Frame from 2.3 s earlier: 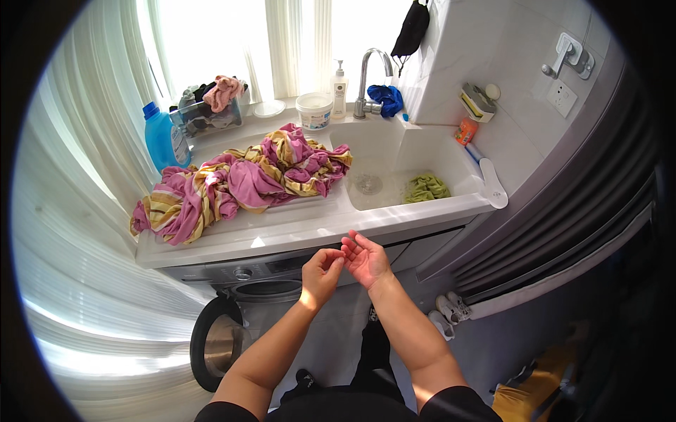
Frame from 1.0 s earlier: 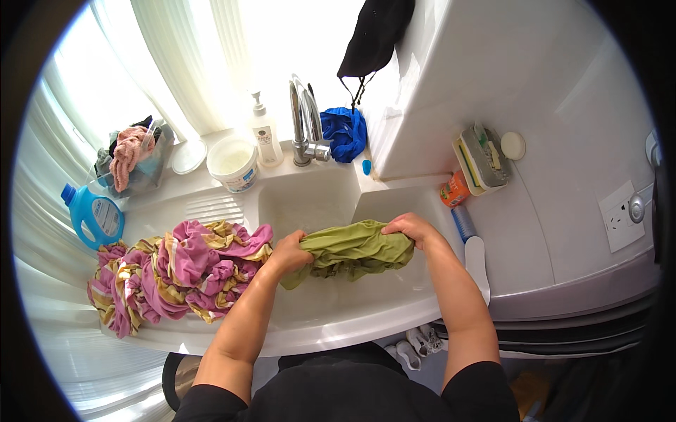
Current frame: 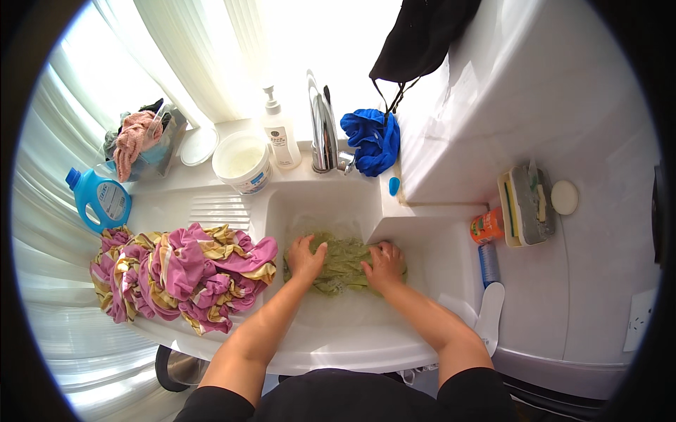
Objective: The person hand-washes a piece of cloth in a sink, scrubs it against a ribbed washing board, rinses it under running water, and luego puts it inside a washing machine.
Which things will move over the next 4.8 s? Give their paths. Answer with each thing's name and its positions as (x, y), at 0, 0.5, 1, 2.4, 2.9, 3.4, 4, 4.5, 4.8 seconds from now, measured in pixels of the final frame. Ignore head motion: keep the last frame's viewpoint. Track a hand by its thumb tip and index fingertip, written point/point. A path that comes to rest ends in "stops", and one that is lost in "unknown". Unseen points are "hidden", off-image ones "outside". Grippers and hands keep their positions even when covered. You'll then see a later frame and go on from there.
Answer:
green cloth: (342, 264) (334, 282) (333, 279) (334, 268) (324, 297) (336, 294) (324, 264) (355, 278) (348, 269)
left hand: (325, 248)/(310, 229) (321, 256)/(333, 255) (324, 254)/(338, 256) (336, 275)/(329, 252) (313, 258)/(324, 258) (330, 256)/(350, 263) (317, 275)/(308, 262) (335, 301)/(329, 278) (323, 299)/(323, 266)
right hand: (364, 264)/(372, 245) (344, 287)/(336, 257) (330, 276)/(342, 270) (336, 291)/(333, 258) (333, 290)/(315, 274) (334, 273)/(340, 264) (345, 281)/(357, 256) (379, 289)/(376, 261) (368, 305)/(364, 279)

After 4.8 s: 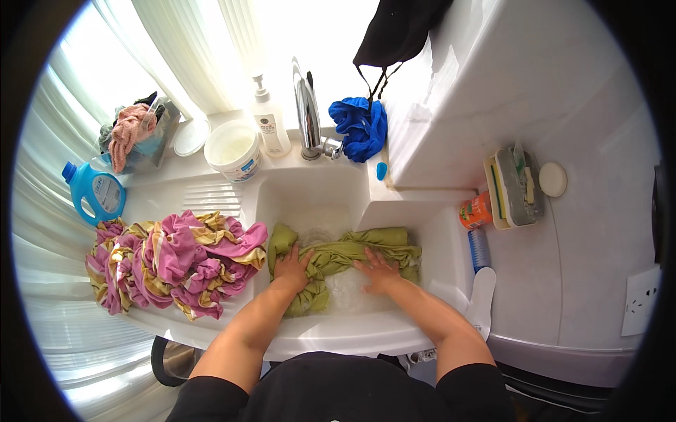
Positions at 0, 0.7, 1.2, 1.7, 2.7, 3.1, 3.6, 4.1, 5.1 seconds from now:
green cloth: (338, 256) (319, 273) (321, 280) (338, 270) (348, 239) (332, 250) (332, 257) (328, 267) (327, 253)
left hand: (314, 287)/(314, 254) (305, 237)/(332, 239) (319, 251)/(330, 254) (336, 267)/(319, 248) (331, 288)/(333, 254) (310, 263)/(301, 250) (323, 281)/(322, 255) (313, 255)/(313, 235) (314, 225)/(307, 218)
right hand: (359, 292)/(355, 266) (328, 275)/(331, 260) (322, 260)/(330, 259) (360, 255)/(371, 243) (378, 233)/(362, 215) (383, 243)/(376, 239) (340, 285)/(332, 257) (345, 272)/(341, 259) (322, 225)/(333, 217)

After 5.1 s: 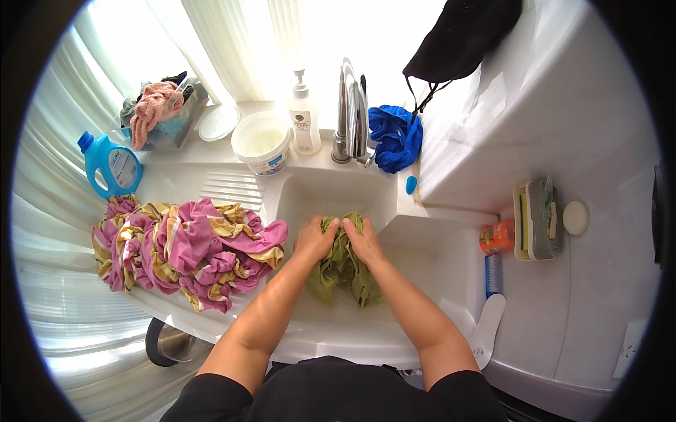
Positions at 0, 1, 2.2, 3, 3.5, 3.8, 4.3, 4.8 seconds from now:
green cloth: (341, 258) (327, 251) (356, 260) (344, 277) (322, 278) (331, 287) (325, 260) (327, 263)
left hand: (332, 228)/(325, 221) (296, 230)/(314, 225) (319, 262)/(313, 260) (326, 290)/(328, 258) (324, 250)/(341, 246) (326, 263)/(336, 261) (322, 235)/(308, 222) (325, 244)/(323, 226)
right hand: (341, 230)/(351, 223) (333, 246)/(331, 235) (363, 238)/(374, 226) (370, 290)/(365, 260) (308, 291)/(329, 269) (321, 280)/(336, 271) (347, 233)/(362, 218) (332, 249)/(334, 225)

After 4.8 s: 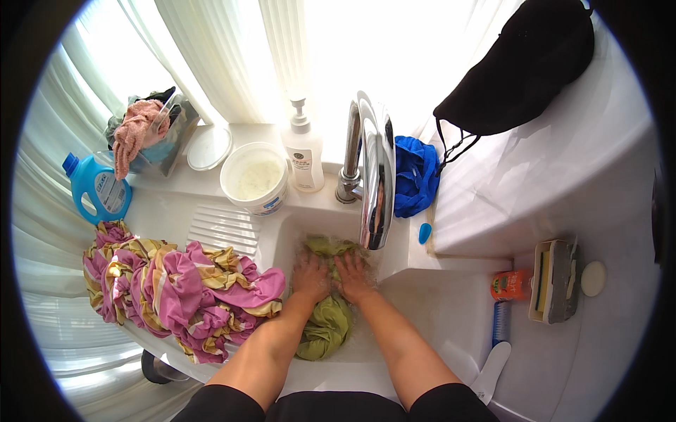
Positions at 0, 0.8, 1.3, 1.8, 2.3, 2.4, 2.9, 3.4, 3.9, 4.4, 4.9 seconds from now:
green cloth: (328, 295) (324, 320) (332, 335) (355, 310) (336, 321) (332, 318) (350, 327) (345, 335) (360, 297) (372, 305) (389, 326)
left hand: (327, 276)/(325, 256) (314, 277)/(344, 287) (336, 295)/(344, 299) (336, 336)/(345, 304) (328, 286)/(334, 290) (325, 291)/(338, 294) (346, 294)/(361, 301) (347, 305)/(355, 308) (340, 323)/(340, 283) (325, 321)/(320, 286) (348, 330)/(353, 299)
right hand: (334, 281)/(337, 256) (310, 336)/(319, 321) (327, 324)/(334, 319) (372, 330)/(370, 299) (337, 332)/(336, 322) (340, 339)/(334, 323) (347, 341)/(358, 312) (345, 323)/(352, 316) (364, 323)/(372, 291) (359, 324)/(359, 302) (417, 317)/(399, 304)

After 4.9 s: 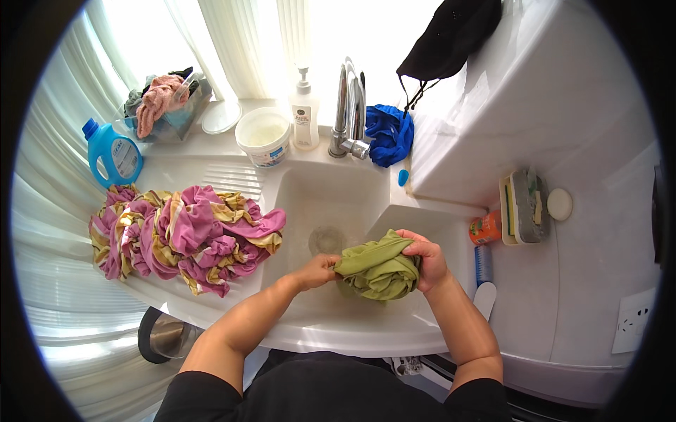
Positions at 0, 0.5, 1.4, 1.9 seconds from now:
green cloth: (378, 267) (342, 260) (345, 261) (339, 253)
left hand: (341, 278)/(346, 252) (332, 271)/(328, 246) (327, 243)/(346, 245) (337, 240)/(346, 238)
right hand: (402, 246)/(386, 237) (342, 277)/(352, 252) (360, 247)/(359, 233) (338, 246)/(351, 240)

